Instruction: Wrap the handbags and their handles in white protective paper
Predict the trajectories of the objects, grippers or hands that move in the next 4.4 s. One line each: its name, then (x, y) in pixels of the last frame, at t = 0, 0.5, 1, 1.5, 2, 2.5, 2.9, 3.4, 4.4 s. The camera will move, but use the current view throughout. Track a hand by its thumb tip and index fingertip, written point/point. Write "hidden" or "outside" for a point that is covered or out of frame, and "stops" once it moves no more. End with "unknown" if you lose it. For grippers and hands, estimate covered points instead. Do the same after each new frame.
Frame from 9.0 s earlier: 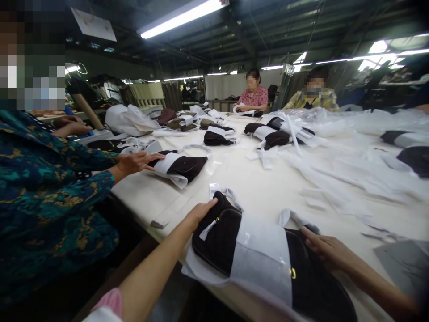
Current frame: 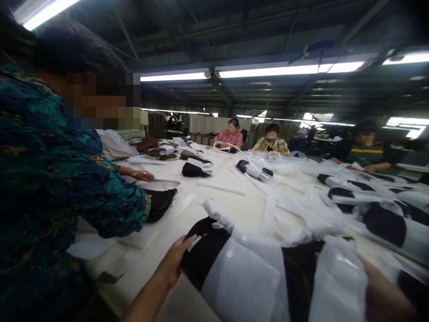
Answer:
black handbag with white paper band: (251, 277) outside outside outside (213, 269) (218, 255) stops
long white paper strip: (339, 277) (270, 274) (280, 273) (294, 286) outside outside outside outside outside
left hand: (198, 235)/(201, 235) (168, 292)/(168, 288) (187, 313)/(188, 288) outside outside/(222, 300) outside outside outside outside
right hand: (315, 257)/(304, 265) (282, 285)/(276, 279) (265, 295)/(257, 287) (300, 297)/(295, 283) outside/(288, 320) outside outside outside outside

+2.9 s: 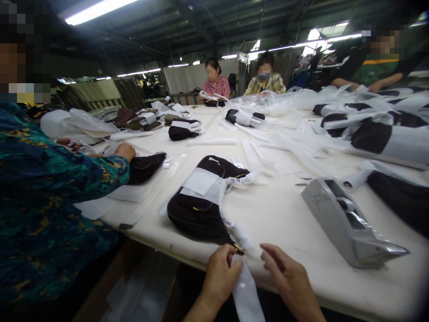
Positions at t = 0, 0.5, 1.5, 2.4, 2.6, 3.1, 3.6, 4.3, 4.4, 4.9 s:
long white paper strip: (245, 291) (240, 274) (240, 270) (242, 269) (240, 274) (234, 273) (234, 272) (232, 278) (233, 279) (237, 289)
left hand: (241, 262)/(240, 258) (235, 238)/(243, 227) (239, 239)/(234, 244) (236, 236)/(233, 240) (239, 240)/(233, 242) (232, 239)/(230, 242) (228, 229)/(230, 230) (228, 234)/(228, 239) (225, 234)/(226, 240) (225, 226)/(225, 230)
right hand: (262, 258)/(256, 249) (249, 248)/(242, 239) (239, 243)/(240, 228) (240, 243)/(238, 223) (239, 240)/(239, 227) (234, 240)/(235, 220) (232, 234)/(235, 214) (228, 237)/(231, 220) (226, 237)/(229, 218) (226, 236)/(229, 216)

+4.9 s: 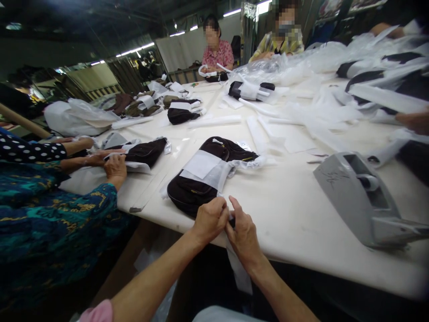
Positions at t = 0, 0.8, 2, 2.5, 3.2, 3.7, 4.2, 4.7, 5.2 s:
long white paper strip: (238, 267) (238, 251) (243, 245) (253, 222) (250, 227) (251, 211) (237, 224) (232, 224) (233, 226)
left hand: (226, 209)/(227, 212) (228, 220)/(235, 220) (236, 214)/(243, 212) (233, 202)/(242, 205) (242, 197)/(239, 192) (234, 186)/(234, 183) (233, 188)/(241, 183) (239, 191)/(239, 180) (241, 197)/(236, 179)
right hand: (227, 218)/(230, 199) (246, 210)/(243, 206) (261, 182)/(256, 194) (239, 165)/(236, 169) (233, 170)/(238, 172) (244, 174)/(240, 181) (244, 194)/(244, 191) (253, 191)/(245, 187) (238, 175)/(237, 179)

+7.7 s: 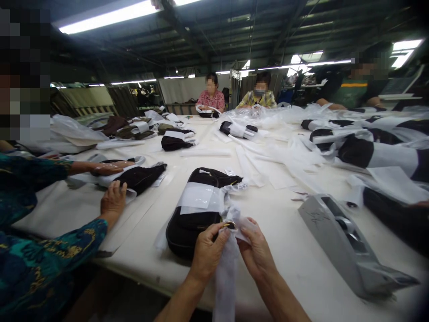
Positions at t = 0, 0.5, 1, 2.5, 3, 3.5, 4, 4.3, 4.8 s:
long white paper strip: (227, 276) (220, 282) (219, 281) (230, 294) (219, 276) (212, 281) (219, 291) (215, 290) (210, 292)
small crumpled white paper scrap: (244, 229) (241, 232) (243, 230) (240, 238) (241, 231) (242, 227) (240, 230) (235, 232) (230, 231)
left hand: (229, 231)/(231, 224) (227, 230)/(210, 212) (230, 232)/(221, 220) (237, 229)/(237, 225) (236, 226)/(235, 223) (240, 233)/(240, 231) (244, 252)/(247, 246) (240, 247)/(242, 245) (236, 249)/(237, 233)
right hand: (242, 228)/(245, 221) (241, 223)/(240, 223) (238, 227)/(235, 221) (236, 255)/(233, 256) (237, 260)/(238, 255) (252, 254)/(240, 248) (246, 236)/(239, 237) (236, 241)/(228, 207) (236, 239)/(242, 237)

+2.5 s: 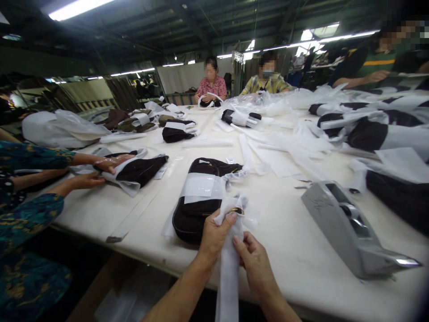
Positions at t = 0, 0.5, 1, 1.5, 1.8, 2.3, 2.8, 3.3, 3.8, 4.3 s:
long white paper strip: (229, 273) (220, 257) (213, 261) (219, 270) (215, 270) (211, 271) (210, 273) (213, 274) (225, 276) (224, 278)
small crumpled white paper scrap: (240, 224) (242, 216) (241, 213) (239, 215) (234, 217) (229, 217) (226, 217) (227, 217) (229, 217) (233, 223)
left hand: (237, 215)/(237, 211) (236, 212)/(235, 210) (239, 219)/(240, 217) (244, 236)/(247, 231) (240, 232)/(242, 230) (236, 233)/(237, 218) (231, 231)/(235, 227) (229, 229)/(233, 219) (231, 235)/(236, 231) (231, 241)/(237, 232)
right hand: (236, 239)/(233, 240) (237, 243)/(238, 239) (252, 238)/(240, 232) (245, 222)/(239, 223) (236, 226)/(228, 194) (235, 224)/(242, 222) (232, 223)/(238, 219) (235, 221)/(231, 221) (231, 215)/(233, 219) (232, 220)/(234, 221)

